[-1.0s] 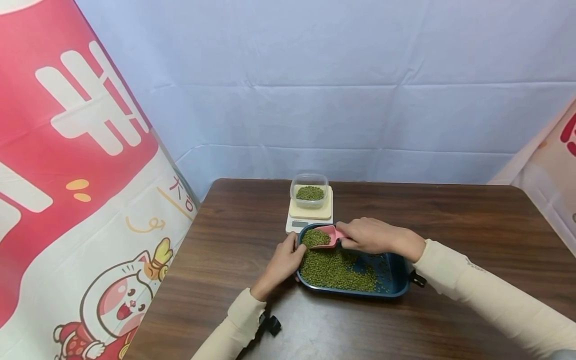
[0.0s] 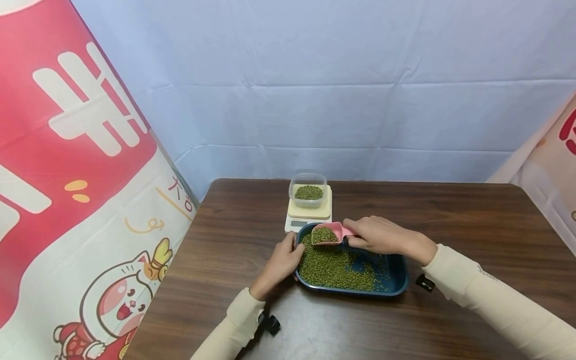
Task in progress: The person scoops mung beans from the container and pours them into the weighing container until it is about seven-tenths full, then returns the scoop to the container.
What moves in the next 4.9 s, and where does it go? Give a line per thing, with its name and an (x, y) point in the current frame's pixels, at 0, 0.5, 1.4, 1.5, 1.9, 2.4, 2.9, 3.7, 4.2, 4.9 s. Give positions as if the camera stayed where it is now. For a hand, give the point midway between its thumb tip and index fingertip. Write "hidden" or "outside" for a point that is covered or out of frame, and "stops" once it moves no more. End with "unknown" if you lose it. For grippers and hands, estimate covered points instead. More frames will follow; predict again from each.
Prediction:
pink plastic scoop: (329, 234) (331, 232) (331, 224) (331, 223) (332, 220) (331, 214) (331, 208) (333, 196) (333, 193) (333, 188)
right hand: (356, 238) (358, 237) (359, 228) (359, 228) (359, 224) (358, 219) (356, 213) (356, 202) (356, 198) (356, 194)

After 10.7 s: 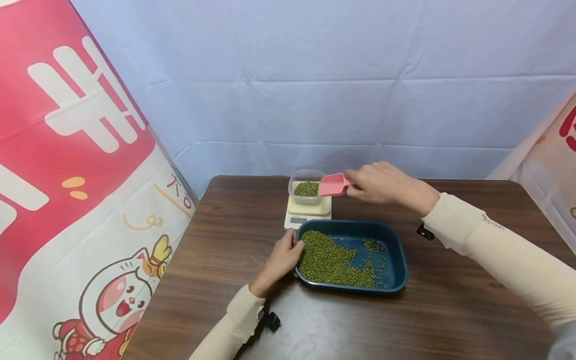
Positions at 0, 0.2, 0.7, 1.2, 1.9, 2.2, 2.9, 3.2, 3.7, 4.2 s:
pink plastic scoop: (334, 184) (333, 188) (334, 195) (341, 203) (352, 212) (356, 218) (366, 226) (370, 231) (379, 240) (385, 248)
right hand: (359, 189) (360, 192) (362, 199) (368, 207) (381, 216) (386, 220) (395, 228) (398, 234) (402, 240) (405, 247)

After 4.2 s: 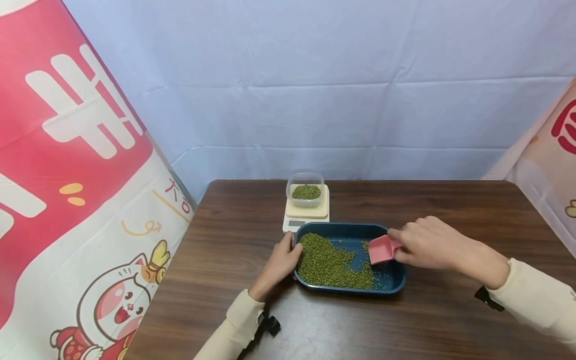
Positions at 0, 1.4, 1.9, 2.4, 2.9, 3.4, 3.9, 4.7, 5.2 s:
pink plastic scoop: (383, 249) (380, 261) (374, 263) (368, 265) (363, 266) (356, 267) (349, 267) (342, 267) (338, 266)
right hand: (403, 247) (399, 258) (392, 261) (387, 264) (381, 264) (374, 267) (370, 267) (363, 266) (358, 265)

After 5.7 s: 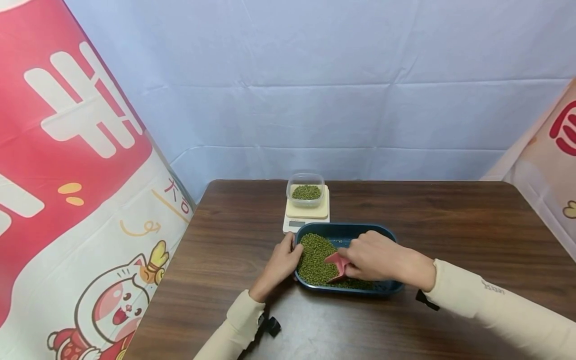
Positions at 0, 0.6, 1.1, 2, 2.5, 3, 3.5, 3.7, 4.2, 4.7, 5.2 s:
pink plastic scoop: (335, 266) (330, 264) (324, 264) (318, 264) (317, 264) (318, 265) (320, 262) (321, 260) (325, 255) (328, 250) (330, 246)

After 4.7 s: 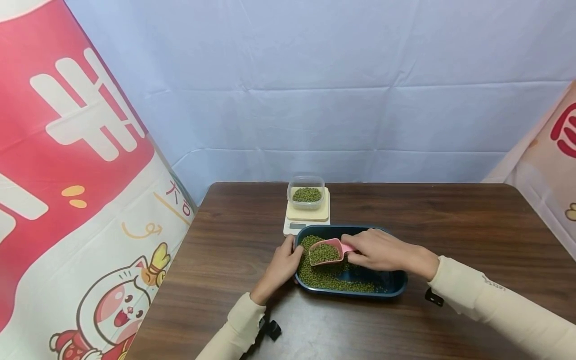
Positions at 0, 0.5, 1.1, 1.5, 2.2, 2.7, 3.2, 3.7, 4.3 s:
pink plastic scoop: (328, 252) (331, 248) (331, 240) (330, 235) (329, 227) (328, 219) (329, 210) (328, 202) (327, 194)
right hand: (355, 254) (358, 251) (360, 243) (359, 238) (358, 230) (357, 223) (355, 216) (353, 208) (350, 198)

